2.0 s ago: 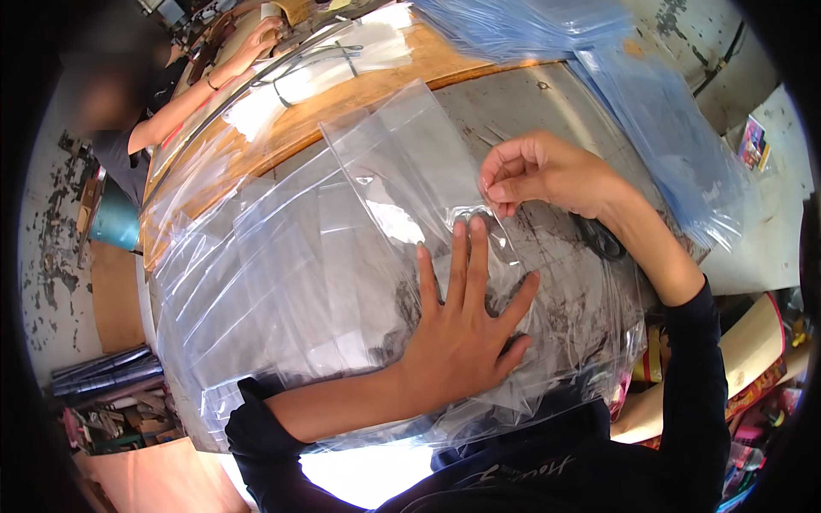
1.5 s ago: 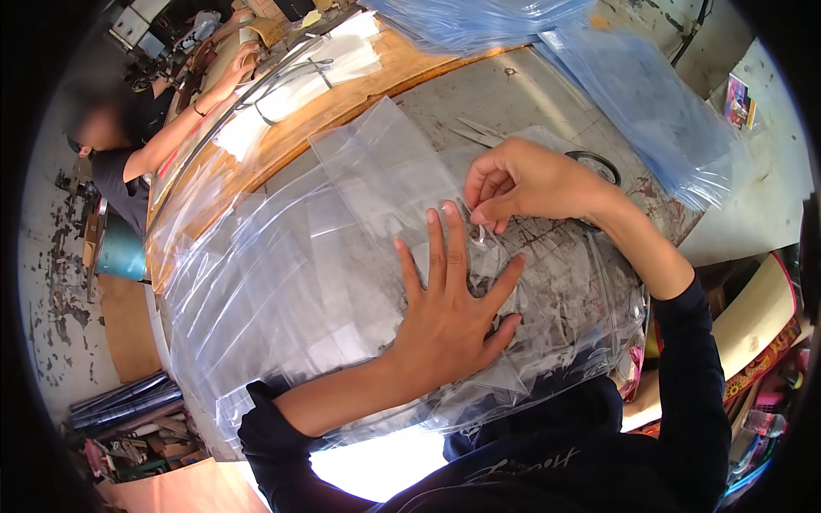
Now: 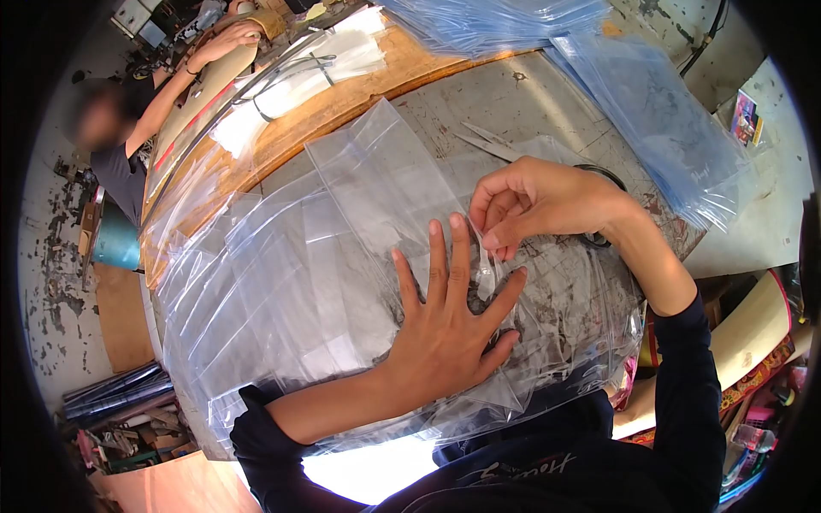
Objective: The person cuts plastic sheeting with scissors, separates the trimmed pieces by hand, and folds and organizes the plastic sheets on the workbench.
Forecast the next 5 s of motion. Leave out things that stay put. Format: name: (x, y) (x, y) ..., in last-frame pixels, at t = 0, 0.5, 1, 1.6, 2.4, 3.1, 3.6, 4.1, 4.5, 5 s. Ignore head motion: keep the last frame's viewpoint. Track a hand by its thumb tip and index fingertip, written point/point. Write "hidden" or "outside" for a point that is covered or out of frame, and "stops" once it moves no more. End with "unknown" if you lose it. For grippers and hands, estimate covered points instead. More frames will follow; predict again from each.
clear plastic sheet: (430, 250) (430, 252) (422, 247) (423, 249) (423, 248) (430, 244) (430, 253) (432, 254) (431, 254) (442, 341)
right hand: (488, 238)/(481, 236) (496, 240)/(480, 234) (490, 237)/(475, 236) (482, 227)/(475, 237) (482, 224)/(476, 238) (480, 232)/(484, 243) (479, 234)/(486, 244) (480, 235)/(487, 244) (476, 243)/(486, 243) (489, 290)/(482, 287)

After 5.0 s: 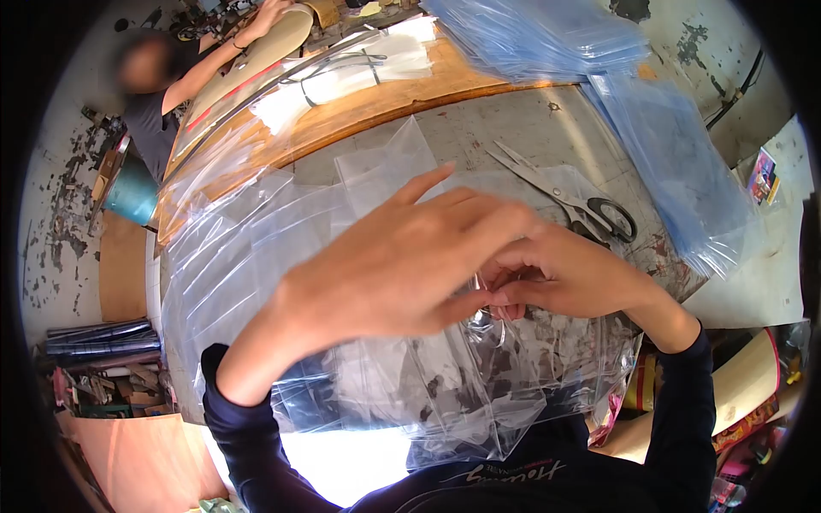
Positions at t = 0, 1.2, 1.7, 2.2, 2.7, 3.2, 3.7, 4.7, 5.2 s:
black-handled scissors: hidden (597, 366) (568, 366) (562, 368) (562, 365) (554, 366) (547, 356) stops
clear plastic sheet: (449, 336) (466, 320) (469, 317) (465, 317) (465, 312) (468, 316) (466, 317) stops
left hand: (491, 281)/(518, 232) (524, 288)/(529, 264) (523, 255)/(527, 221) (523, 251)/(526, 222) (500, 256)/(484, 246) (507, 266)/(485, 256) (504, 268)/(478, 256) (493, 253)/(476, 228) (494, 253)/(467, 239)
right hand: (499, 297)/(492, 294) (579, 437)/(584, 383) (554, 450)/(569, 406) (551, 443)/(564, 399) (560, 446)/(562, 399) (541, 430)/(548, 391) (538, 419)/(544, 384) (542, 425)/(546, 380) (528, 434)/(555, 377)

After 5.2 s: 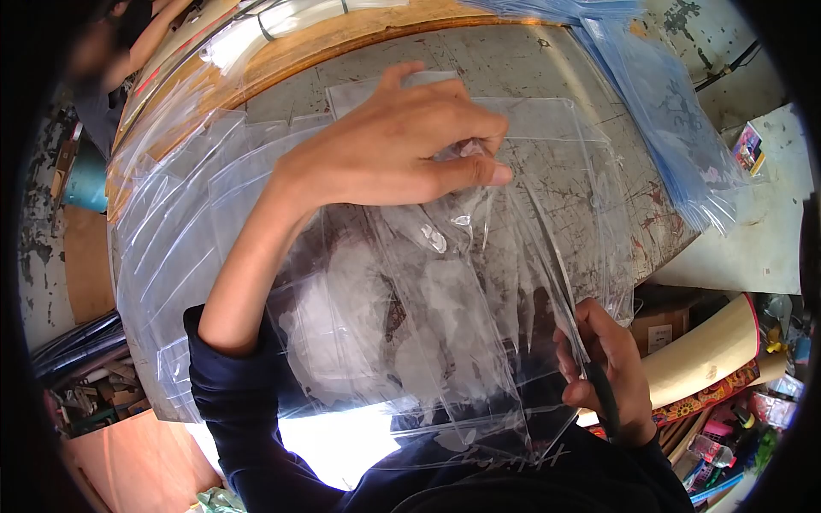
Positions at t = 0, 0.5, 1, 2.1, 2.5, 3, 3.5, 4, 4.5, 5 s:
left hand: (494, 183)/(458, 167) (495, 180)/(456, 169) (488, 178)/(452, 171) (487, 184)/(456, 172) (486, 185)/(456, 171) (482, 185)/(457, 172) (485, 188)/(459, 173) (487, 193)/(457, 178) (474, 171)/(455, 141) (468, 170)/(452, 125)
right hand: (545, 402)/(563, 331) (551, 402)/(556, 337) (565, 399)/(555, 340) (564, 402)/(556, 332) (553, 402)/(554, 336) (549, 401)/(555, 333) (550, 403)/(553, 334) (545, 400)/(552, 333) (552, 401)/(551, 336) (547, 395)/(556, 328)

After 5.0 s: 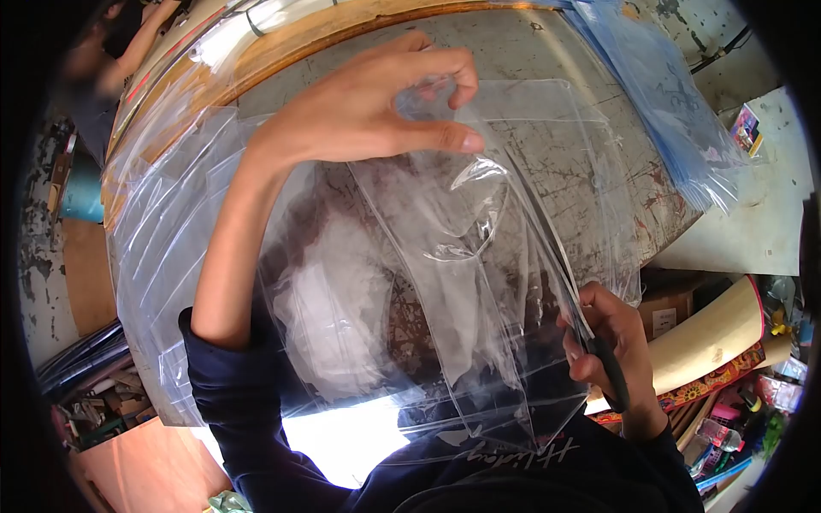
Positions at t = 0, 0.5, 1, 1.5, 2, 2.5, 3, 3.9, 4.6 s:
black-handled scissors: (572, 298) (571, 298) (567, 293) (557, 274) (543, 266) (628, 262) (605, 150) (608, 162) (608, 162)
clear plastic sheet: (462, 250) (464, 251) (463, 251) (466, 255) (471, 257) (483, 244) (483, 227) (480, 220) (469, 206)
left hand: (465, 151)/(447, 107) (465, 149)/(447, 108) (462, 150)/(447, 108) (461, 158)/(447, 108) (466, 165)/(457, 97) (475, 149)/(455, 97) (482, 152)/(477, 104) (491, 163)/(498, 111) (511, 276)/(556, 256)
right hand: (558, 381)/(563, 311) (554, 383)/(560, 317) (547, 376)/(557, 304) (526, 376)/(564, 299) (517, 373)/(566, 305) (596, 330)/(619, 265) (624, 204)/(639, 152) (566, 231)/(563, 225) (571, 225)/(566, 208)

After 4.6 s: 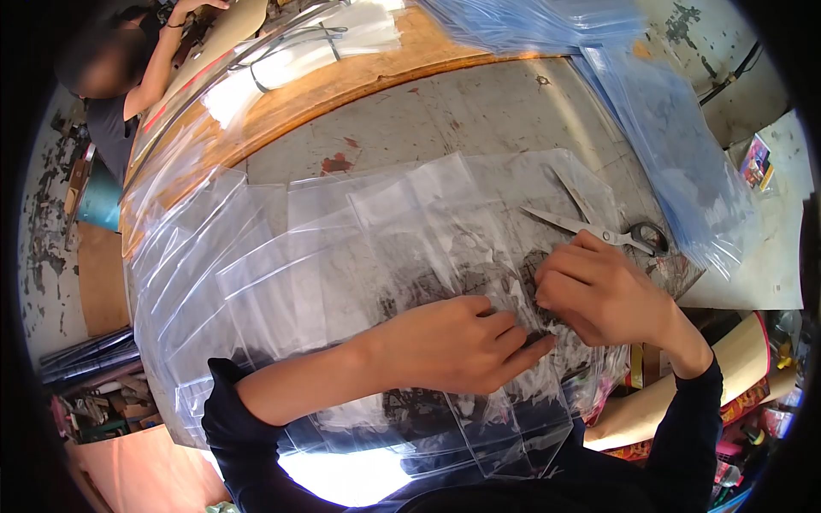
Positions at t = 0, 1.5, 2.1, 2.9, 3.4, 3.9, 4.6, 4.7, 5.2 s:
clear plastic sheet: (462, 289) (468, 310) (451, 327) (474, 292) (483, 285) (463, 284) (441, 288) (443, 293) (593, 98)
left hand: (497, 354)/(541, 337) (335, 303)/(315, 289) (326, 479)/(296, 452) (475, 485)/(491, 444) (494, 475)/(509, 424) (464, 467)/(459, 435) outside/(268, 440) outside/(269, 454) (516, 440)/(530, 410)
right hand: (559, 307)/(553, 295) (537, 305)/(540, 298) (495, 440)/(494, 414) (592, 317)/(590, 306) (591, 317)/(591, 304) (586, 327)/(602, 295) (516, 435)/(505, 397) (479, 470)/(451, 449) (767, 136)/(728, 82)

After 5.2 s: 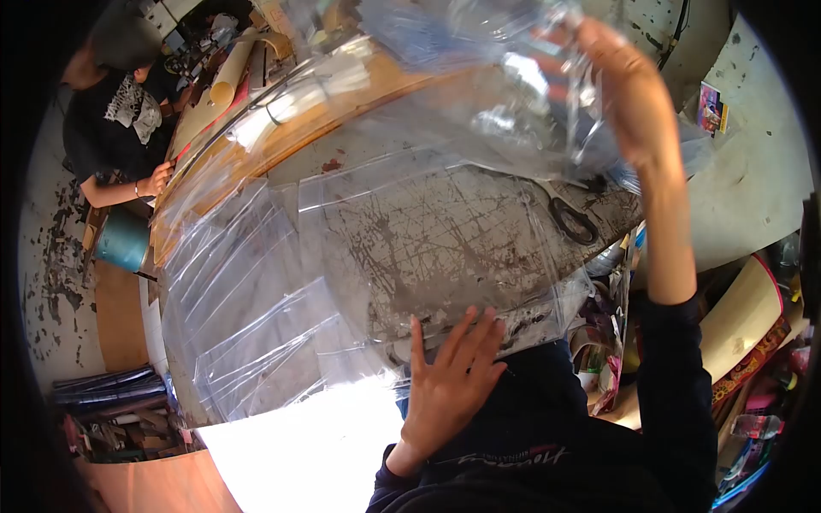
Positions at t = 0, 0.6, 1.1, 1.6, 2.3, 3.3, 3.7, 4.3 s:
clear plastic sheet: (500, 83) (618, 123) (602, 117) stops
clear plastic sheet: (436, 256) (436, 256) (431, 247) (419, 238) (410, 244) (427, 255) (437, 250) (434, 271)
left hand: (498, 370)/(498, 326) (442, 372)/(440, 339) (451, 348)/(434, 319) (356, 349)/(349, 342) (357, 331)/(328, 323) (363, 335)/(359, 329) (359, 332)/(356, 325) (318, 266)/(290, 237)
right hand: (585, 33)/(557, 21) (701, 129)/(686, 100) (555, 297)/(541, 270) (536, 179)/(529, 172) (537, 175)/(543, 182) (562, 215)/(552, 199) (541, 182)/(545, 198) (461, 180)/(446, 157)

